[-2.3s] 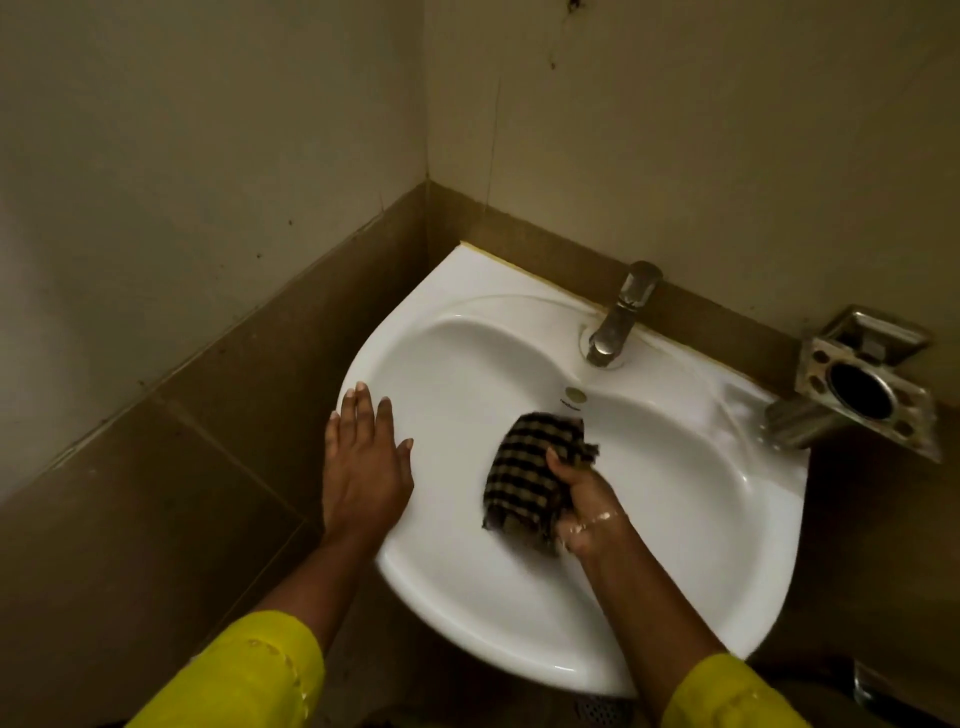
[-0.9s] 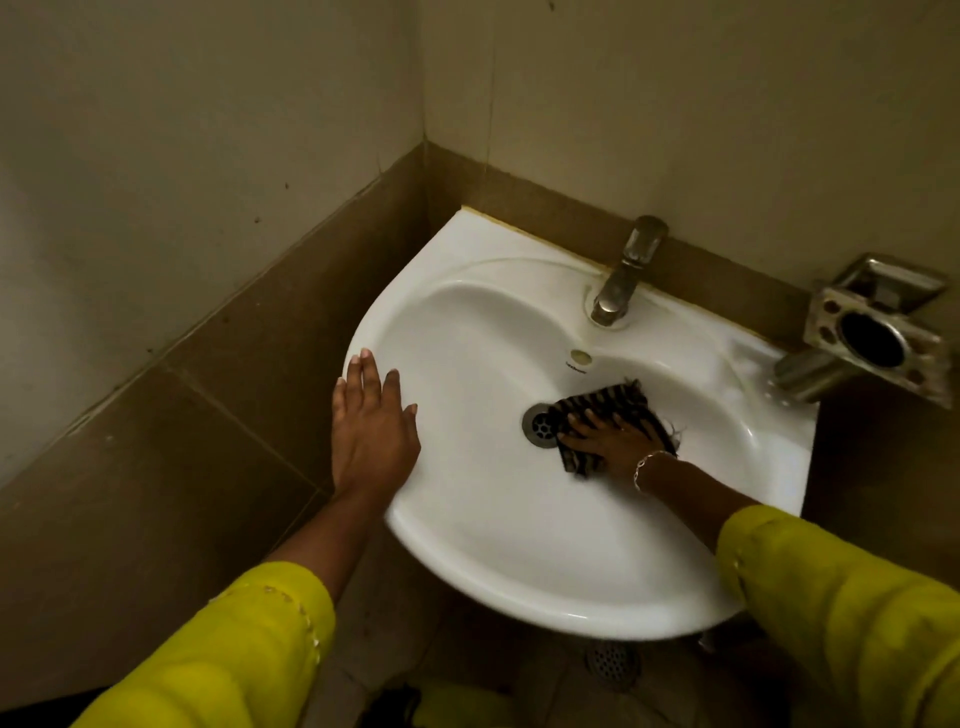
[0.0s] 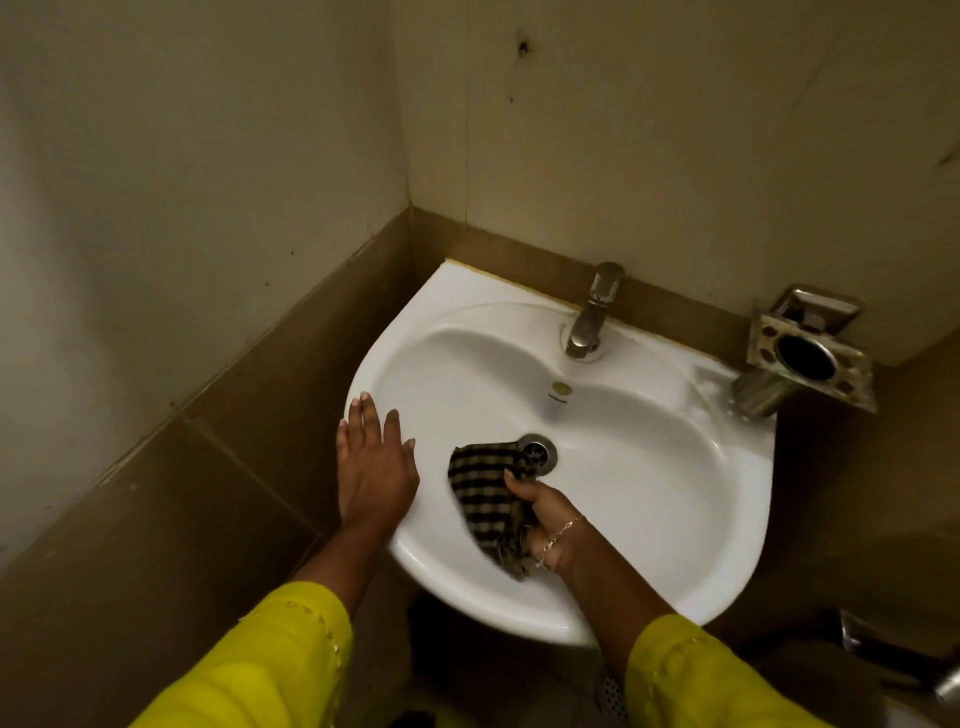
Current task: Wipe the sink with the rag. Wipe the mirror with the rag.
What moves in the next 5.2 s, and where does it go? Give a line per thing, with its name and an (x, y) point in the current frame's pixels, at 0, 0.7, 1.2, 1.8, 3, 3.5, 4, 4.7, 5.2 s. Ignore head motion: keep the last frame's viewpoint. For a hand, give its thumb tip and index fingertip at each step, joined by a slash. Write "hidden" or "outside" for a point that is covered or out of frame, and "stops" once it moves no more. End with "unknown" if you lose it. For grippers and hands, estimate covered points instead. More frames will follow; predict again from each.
black and tan checkered rag: (492, 500) (513, 344) outside hidden hidden hidden hidden hidden hidden
left hand: (403, 437)/(388, 411) (496, 346)/(468, 279) outside unknown
right hand: (495, 478)/(476, 482) (508, 339)/(492, 330) outside unknown

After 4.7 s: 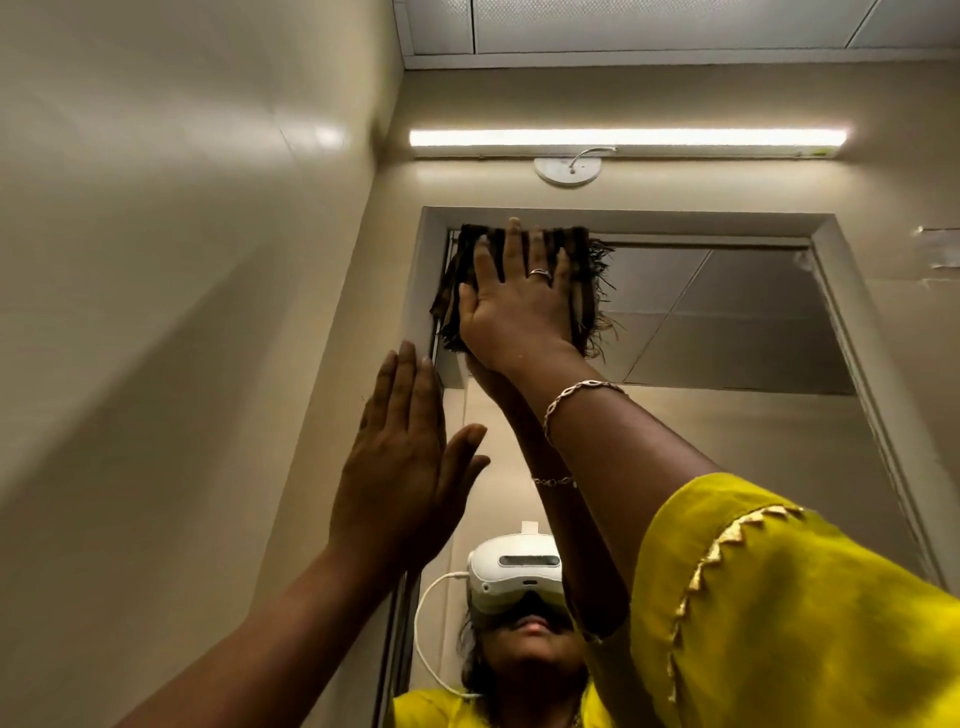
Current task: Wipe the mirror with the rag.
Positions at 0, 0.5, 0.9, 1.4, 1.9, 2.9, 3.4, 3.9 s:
black and tan checkered rag: (519, 290) (526, 289) (651, 298) (783, 298) (766, 318) (501, 318) (611, 339) (788, 341)
left hand: (483, 419)/(423, 354) (489, 421)/(422, 358) (501, 436)/(422, 360) (469, 444)/(417, 361) (511, 445)/(426, 360) (487, 420)/(419, 360) (508, 435)/(421, 359) (494, 436)/(414, 365)
right hand: (465, 279)/(482, 227) (469, 287)/(472, 231) (602, 293)/(601, 236) (729, 292)/(734, 235) (708, 296)/(729, 242) (439, 316)/(451, 254) (560, 340)/(559, 278) (738, 344)/(726, 278)

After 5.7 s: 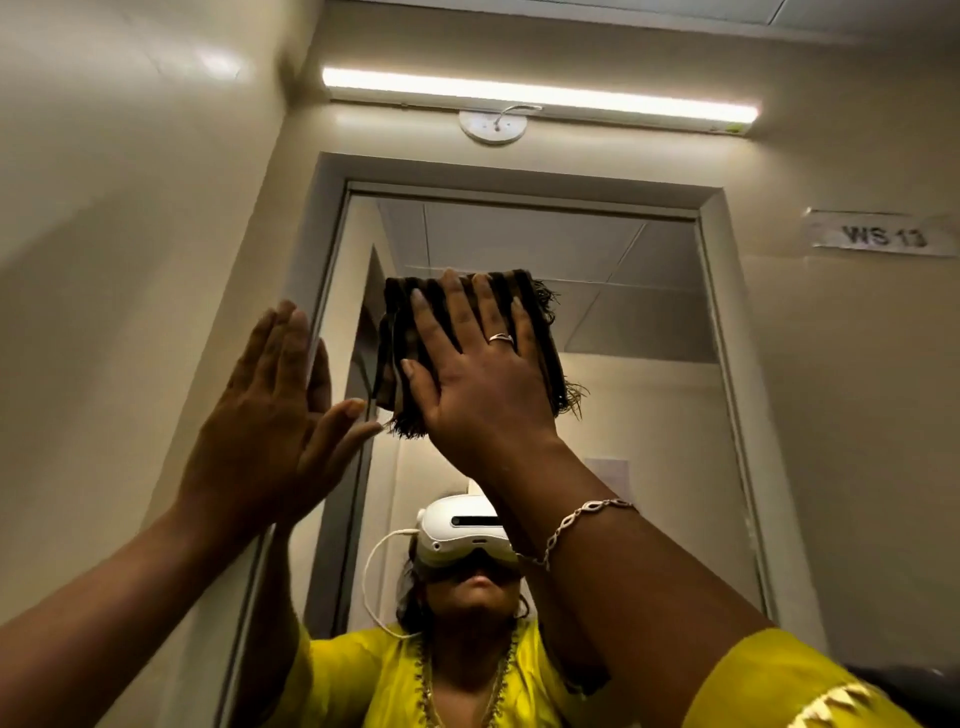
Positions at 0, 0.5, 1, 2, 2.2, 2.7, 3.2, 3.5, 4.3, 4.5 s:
black and tan checkered rag: (468, 350) (647, 354) (669, 383) (385, 369) (407, 376) (597, 397) (690, 410) (607, 427) (380, 424) (404, 436)
right hand: (411, 354)/(419, 280) (601, 353)/(608, 285) (610, 359)/(642, 305) (309, 382)/(328, 297) (340, 386)/(358, 321) (541, 401)/(551, 331) (634, 394)/(657, 338) (543, 412)/(578, 351) (303, 439)/(336, 364) (337, 450)/(359, 374)

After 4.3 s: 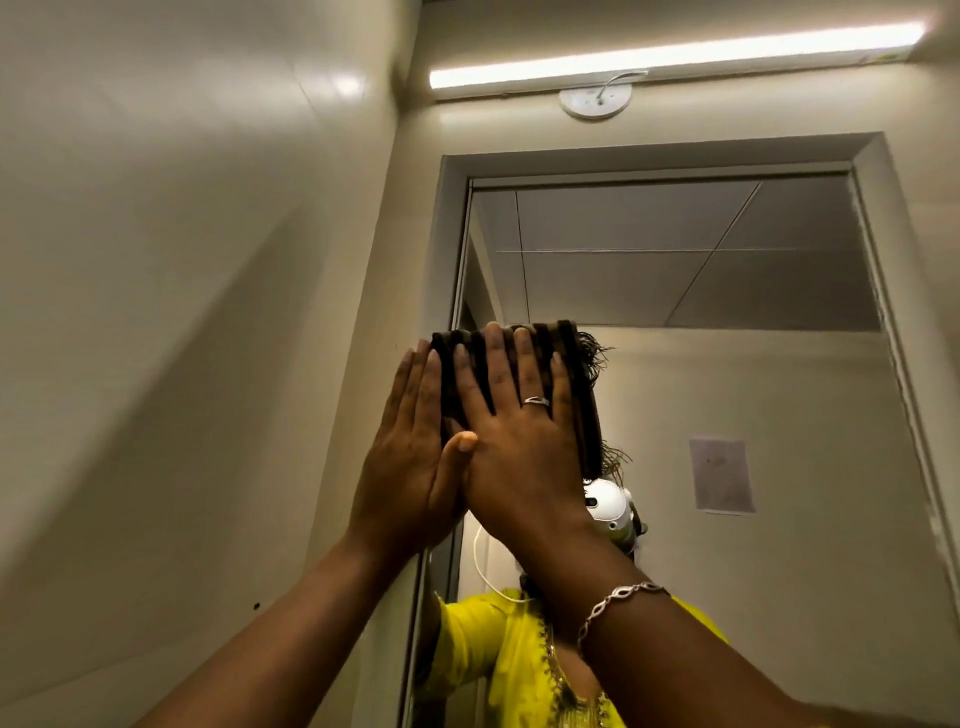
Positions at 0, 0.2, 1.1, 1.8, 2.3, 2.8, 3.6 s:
black and tan checkered rag: (514, 402) (538, 413) (865, 444) (649, 484) (507, 472) (602, 505) (888, 552)
left hand: (474, 420)/(435, 351) (480, 422)/(434, 352) (488, 468)/(432, 387) (498, 469)/(431, 392) (464, 463)/(427, 390) (487, 468)/(426, 392) (495, 540)/(428, 447)
right hand: (451, 416)/(472, 350) (482, 425)/(493, 357) (796, 440)/(808, 369) (582, 473)/(615, 402) (446, 486)/(463, 405) (540, 523)/(549, 441) (807, 542)/(827, 457)

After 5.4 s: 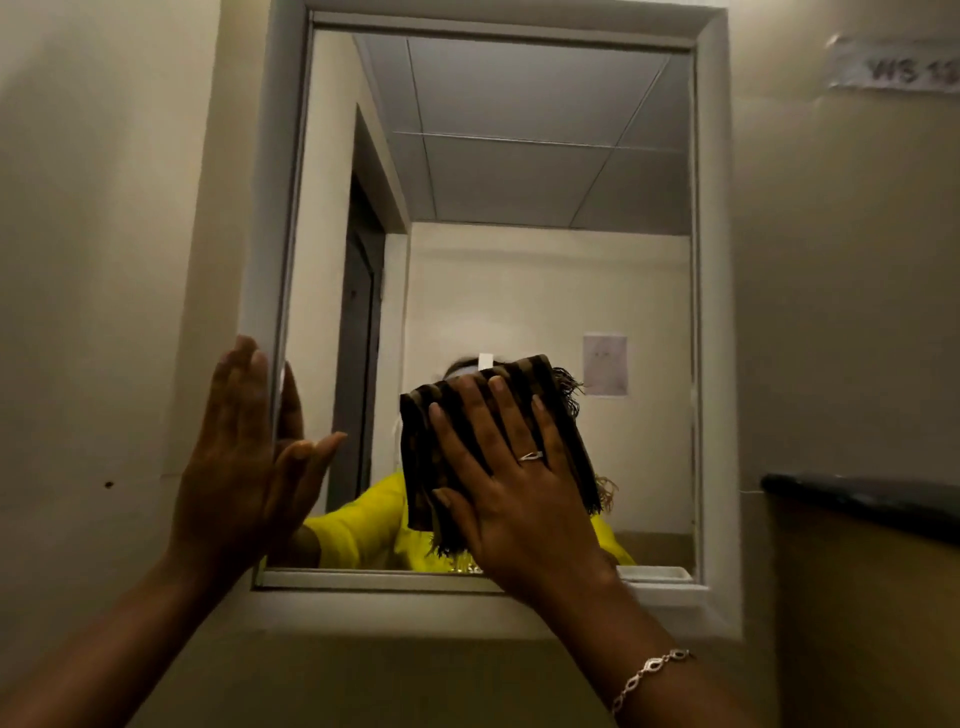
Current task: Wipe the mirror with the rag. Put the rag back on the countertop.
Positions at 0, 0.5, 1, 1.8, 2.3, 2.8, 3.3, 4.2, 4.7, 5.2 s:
black and tan checkered rag: (497, 452) (651, 467) (626, 495) (374, 488) (386, 523) (557, 548) (657, 557) (767, 662) (828, 674) (687, 684)
right hand: (445, 475)/(443, 400) (599, 472)/(612, 400) (568, 486)/(600, 421) (298, 557)/(305, 463) (380, 572)/(318, 573) (539, 607)/(512, 597) (657, 596)/(618, 577) (681, 542)/(696, 555) (748, 544)/(733, 575) (719, 615)/(681, 587)

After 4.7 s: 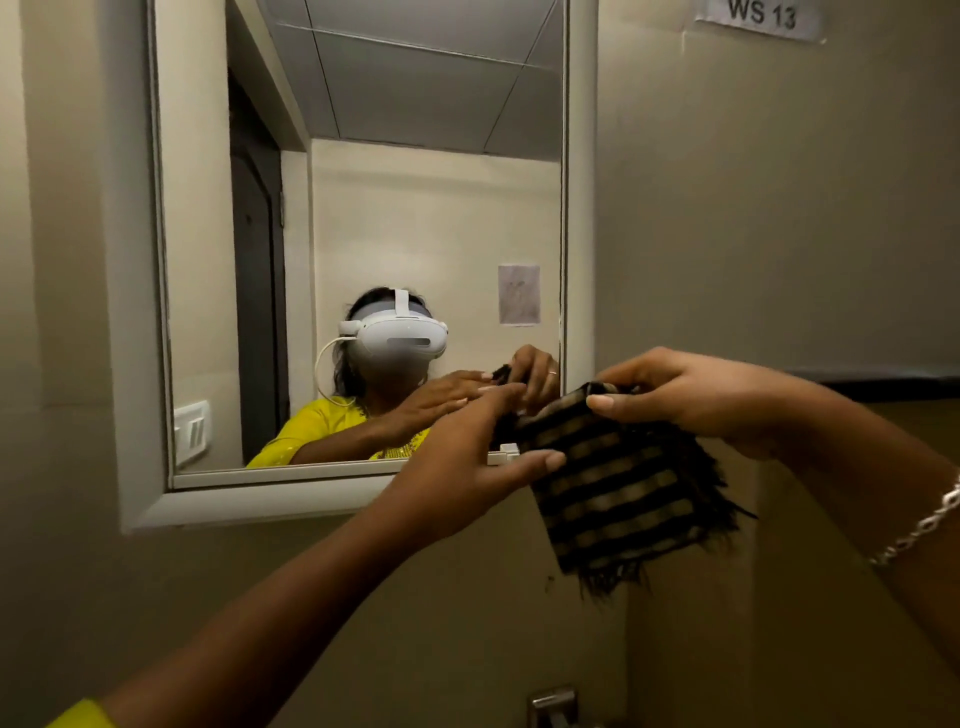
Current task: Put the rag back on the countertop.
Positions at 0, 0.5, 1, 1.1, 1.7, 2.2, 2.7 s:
black and tan checkered rag: (621, 480) (528, 499) (621, 432) (657, 392) (744, 285) (772, 361) (790, 370)
left hand: (560, 448)/(538, 378) (509, 434)/(497, 421) (587, 360)/(574, 357) (628, 329)/(616, 322) (722, 274)/(736, 261) (749, 350)/(770, 339) (778, 340)/(763, 367)
right hand: (578, 402)/(569, 427) (553, 452)/(530, 437) (685, 365)/(650, 362) (730, 330)/(696, 327) (794, 249)/(776, 245) (817, 344)/(797, 342) (814, 348)/(806, 361)

